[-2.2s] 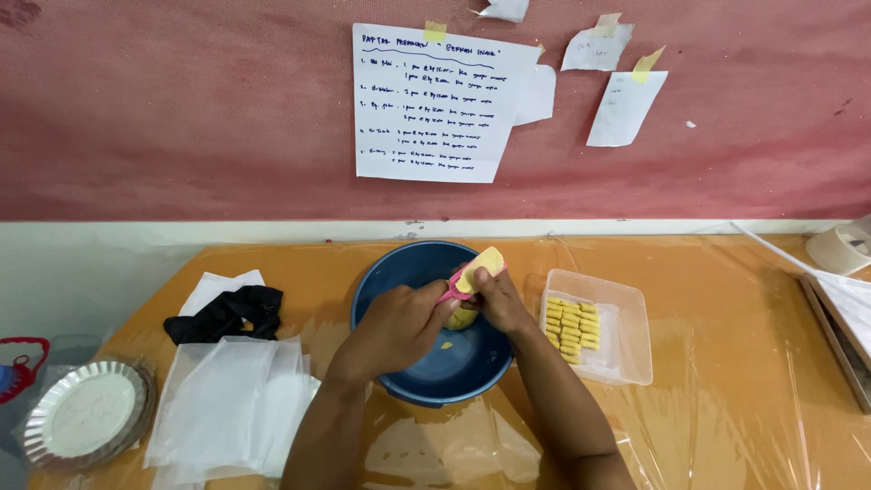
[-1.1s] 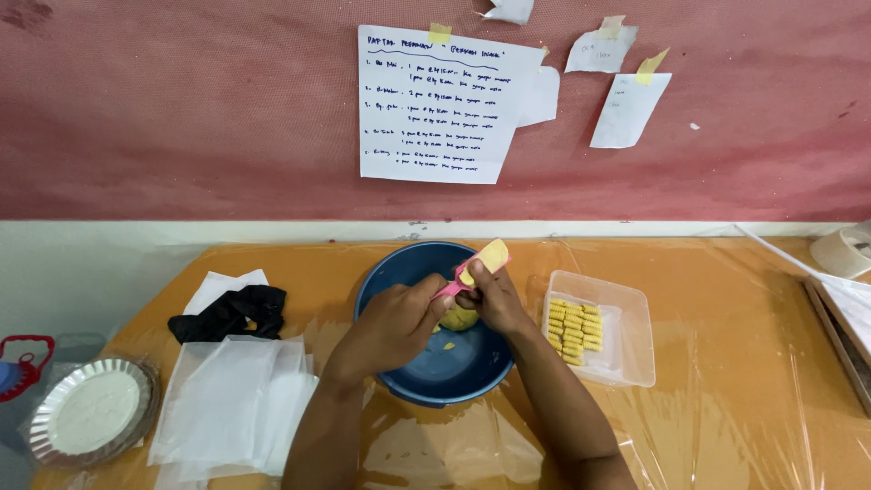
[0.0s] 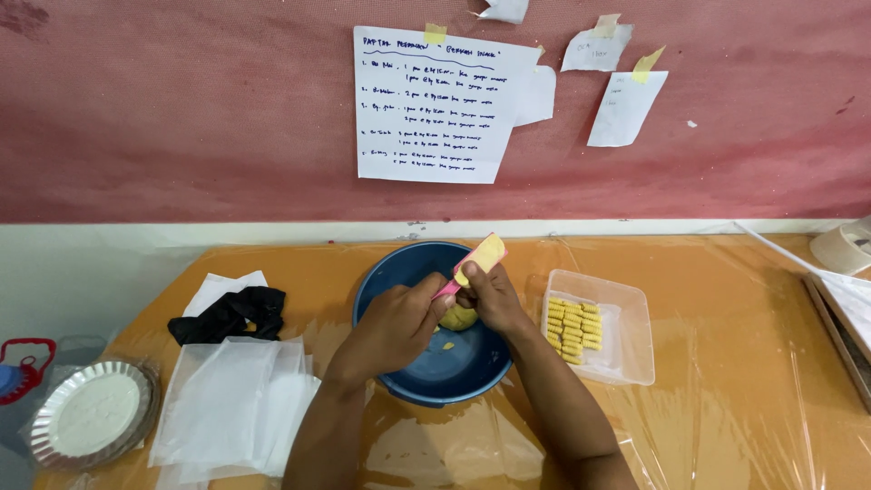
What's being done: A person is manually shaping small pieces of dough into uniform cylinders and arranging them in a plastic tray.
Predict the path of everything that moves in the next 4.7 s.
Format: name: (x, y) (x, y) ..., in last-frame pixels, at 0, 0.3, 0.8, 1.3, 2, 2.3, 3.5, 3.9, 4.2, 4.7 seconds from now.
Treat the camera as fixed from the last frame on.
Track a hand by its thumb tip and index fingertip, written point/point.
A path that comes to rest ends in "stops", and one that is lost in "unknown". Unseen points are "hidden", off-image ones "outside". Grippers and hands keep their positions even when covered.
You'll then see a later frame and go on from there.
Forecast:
pink ridged plastic paddle: (470, 271) (469, 270) (471, 276) (470, 279) (469, 282) (451, 250) (446, 232) (444, 233) (463, 253) (473, 280)
yellow dough piece: (482, 259) (481, 259) (482, 267) (483, 269) (478, 274) (458, 237) (453, 219) (451, 220) (474, 244) (485, 269)
left hand: (446, 297)/(444, 309) (448, 298)/(446, 308) (450, 303)/(447, 313) (455, 300)/(445, 316) (447, 308)/(448, 325) (434, 288)/(441, 284) (429, 277)/(437, 268) (421, 272)/(439, 273) (433, 289)/(446, 299) (448, 304)/(460, 290)
right hand: (467, 262)/(471, 291) (468, 263)/(469, 291) (478, 264)/(470, 296) (461, 272)/(464, 300) (484, 281)/(465, 293) (465, 272)/(496, 268) (442, 289)/(438, 285) (449, 295)/(456, 284) (494, 263)/(505, 237) (475, 271)/(474, 288)

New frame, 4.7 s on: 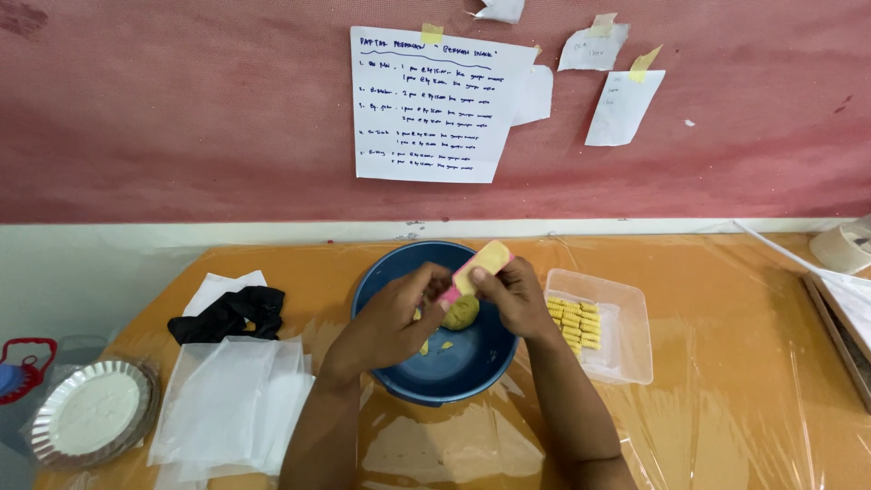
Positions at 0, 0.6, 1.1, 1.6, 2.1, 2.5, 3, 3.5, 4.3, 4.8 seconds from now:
pink ridged plastic paddle: (471, 276) (434, 289) (434, 290) (442, 288) (444, 271) (442, 267) (440, 268) (435, 266) (435, 269) (425, 254)
yellow dough piece: (483, 265) (430, 279) (429, 285) (433, 281) (435, 261) (433, 258) (430, 261) (425, 261) (421, 263) (412, 247)
left hand: (446, 300)/(458, 286) (439, 271)/(432, 260) (438, 285)/(428, 259) (441, 277)/(428, 256) (431, 268)/(414, 228) (424, 264)/(414, 232) (409, 250)/(405, 238) (421, 254)/(415, 245) (405, 241)/(408, 250) (433, 246)/(437, 240)
right hand: (473, 268)/(472, 284) (439, 313)/(442, 303) (441, 320)/(439, 326) (450, 314)/(454, 324) (455, 303)/(456, 312) (458, 289)/(456, 304) (459, 285)/(454, 301) (455, 285)/(446, 297) (455, 284)/(445, 295) (455, 272)/(447, 294)

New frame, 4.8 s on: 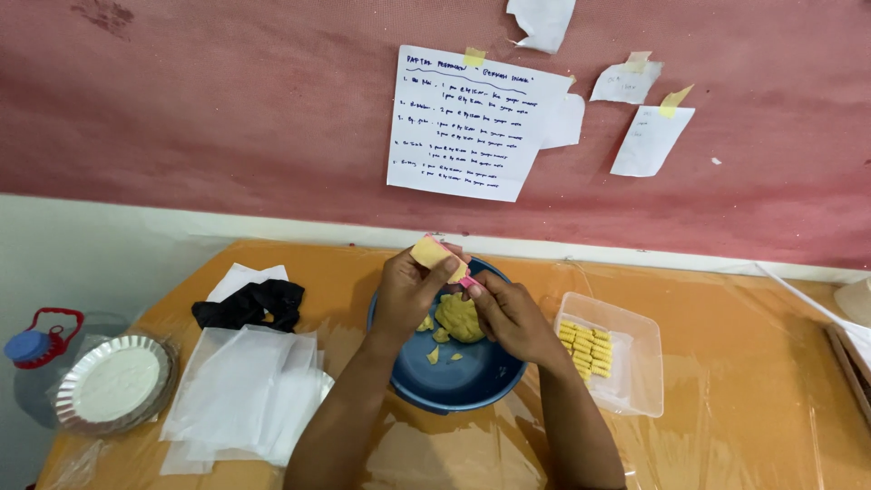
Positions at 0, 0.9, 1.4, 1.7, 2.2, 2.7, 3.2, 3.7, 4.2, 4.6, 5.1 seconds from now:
pink ridged plastic paddle: (449, 265) (449, 306) (448, 323) (446, 328) (445, 323) (441, 324) (457, 257) stops
yellow dough piece: (437, 257) (435, 300) (434, 319) (433, 325) (432, 321) (426, 322) (443, 253) (443, 256) (443, 255) (435, 257) (436, 256)
left hand: (458, 259)/(462, 253) (439, 327)/(445, 284) (436, 352)/(451, 307) (435, 361)/(458, 316) (436, 358)/(457, 312) (431, 364)/(458, 309) (483, 283)/(473, 250) (481, 279)/(466, 247) (480, 278)/(471, 254) (471, 267)/(467, 255) (461, 260)/(466, 254)
right hand: (476, 286)/(466, 306) (481, 315)/(474, 336) (479, 323)/(472, 347) (477, 327)/(472, 351) (477, 327)/(472, 351) (471, 326)/(469, 350) (480, 282)/(471, 293) (480, 283)/(472, 300) (479, 282)/(471, 300) stops

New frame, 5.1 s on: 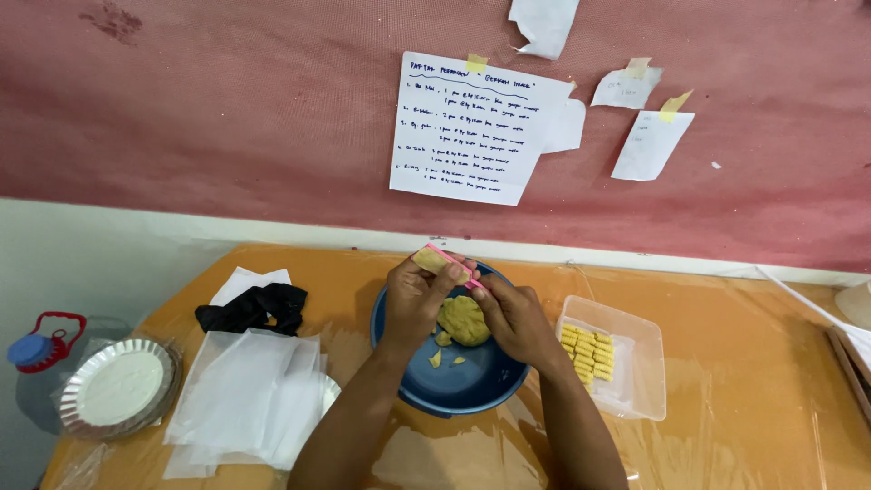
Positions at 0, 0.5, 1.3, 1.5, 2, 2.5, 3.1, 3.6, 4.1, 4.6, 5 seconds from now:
yellow dough piece: (437, 261) (444, 261) (451, 264) (454, 263) (455, 251) (442, 258) (441, 261) (441, 262) (440, 262) (437, 262) (433, 265)
left hand: (462, 265)/(467, 260) (468, 270)/(466, 251) (445, 259)/(446, 251) (446, 260)/(447, 246) (485, 287)/(457, 249) (468, 278)/(433, 229) (479, 287)/(416, 215) (484, 295)/(422, 216) (480, 299)/(420, 212) (458, 277)/(405, 207) (468, 281)/(412, 209)

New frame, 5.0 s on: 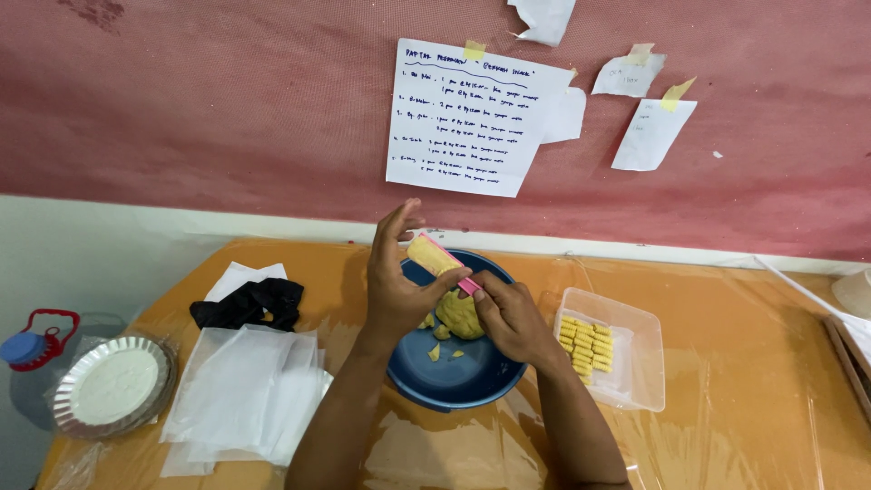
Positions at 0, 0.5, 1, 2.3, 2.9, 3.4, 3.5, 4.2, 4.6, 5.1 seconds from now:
pink ridged plastic paddle: (448, 265) (446, 268) (466, 240) (485, 277) (484, 281) (485, 281) (484, 281) (489, 281) (491, 277) (484, 269)
yellow dough piece: (433, 256) (424, 253) (459, 216) (504, 268) (508, 266) (507, 266) (507, 266) (512, 262) (518, 256) (514, 248)
left hand: (469, 271)/(410, 199) (451, 257)/(398, 198) (450, 253)/(431, 231) (465, 292)/(470, 299) (465, 292)/(468, 299) (464, 294)/(468, 301) (464, 293)/(468, 302) (468, 292)/(470, 301) (466, 296)/(469, 303) (459, 296)/(462, 296)
right hand: (477, 285)/(463, 299) (476, 287)/(460, 299) (481, 279)/(459, 279) (475, 278)/(525, 221) (493, 270)/(534, 219) (510, 258)/(536, 220) (515, 259)/(535, 222) (503, 262)/(524, 224) (523, 250)/(531, 261) (504, 258)/(515, 246)

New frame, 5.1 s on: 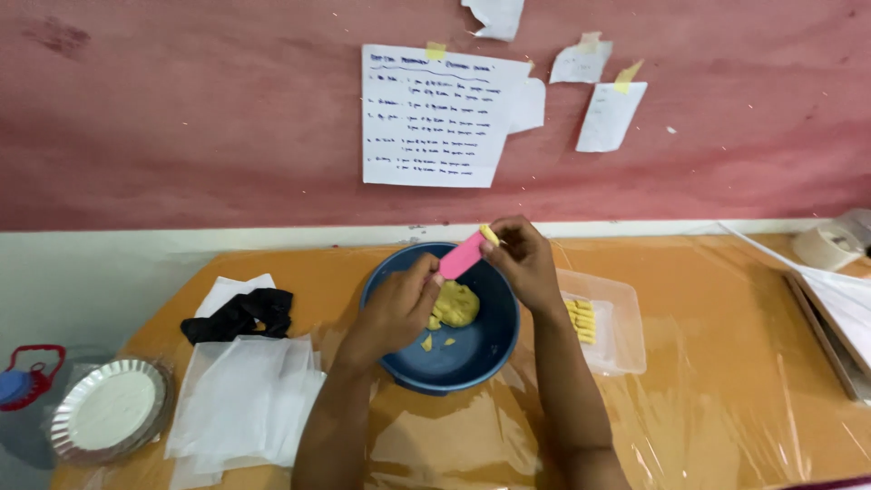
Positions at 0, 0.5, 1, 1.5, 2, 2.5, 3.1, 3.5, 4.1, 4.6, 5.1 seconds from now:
pink ridged plastic paddle: (461, 256) (456, 248) (465, 252) (470, 254) (467, 253) (466, 254) (435, 236) (431, 232) (423, 224) (420, 242) (410, 239)
yellow dough piece: (489, 234) (563, 276) (591, 331) (585, 333) (586, 337) hidden hidden hidden hidden hidden hidden
small yellow dough lump: (434, 324) (434, 324) (434, 324) (434, 324) (434, 324) (434, 324) (434, 324) (441, 311) (455, 281) (441, 284) (441, 279)
left hand: (441, 284)/(444, 283) (432, 271)/(435, 277) (440, 273)/(447, 280) (445, 276)/(449, 286) (442, 274)/(447, 281) (444, 274)/(445, 277) (417, 262)/(423, 264) (414, 259)/(418, 261) (408, 251)/(422, 264) (439, 273)/(417, 275) (438, 275)/(408, 269)
right hand: (481, 244)/(490, 232) (562, 285)/(565, 272) (597, 347)/(594, 335) (598, 354)/(593, 343) (597, 355)/(592, 345) (596, 350)/(594, 346) (511, 323)/(508, 313) (444, 322)/(438, 321) (452, 294)/(452, 265) (441, 292)/(441, 278) (436, 289)/(436, 275)

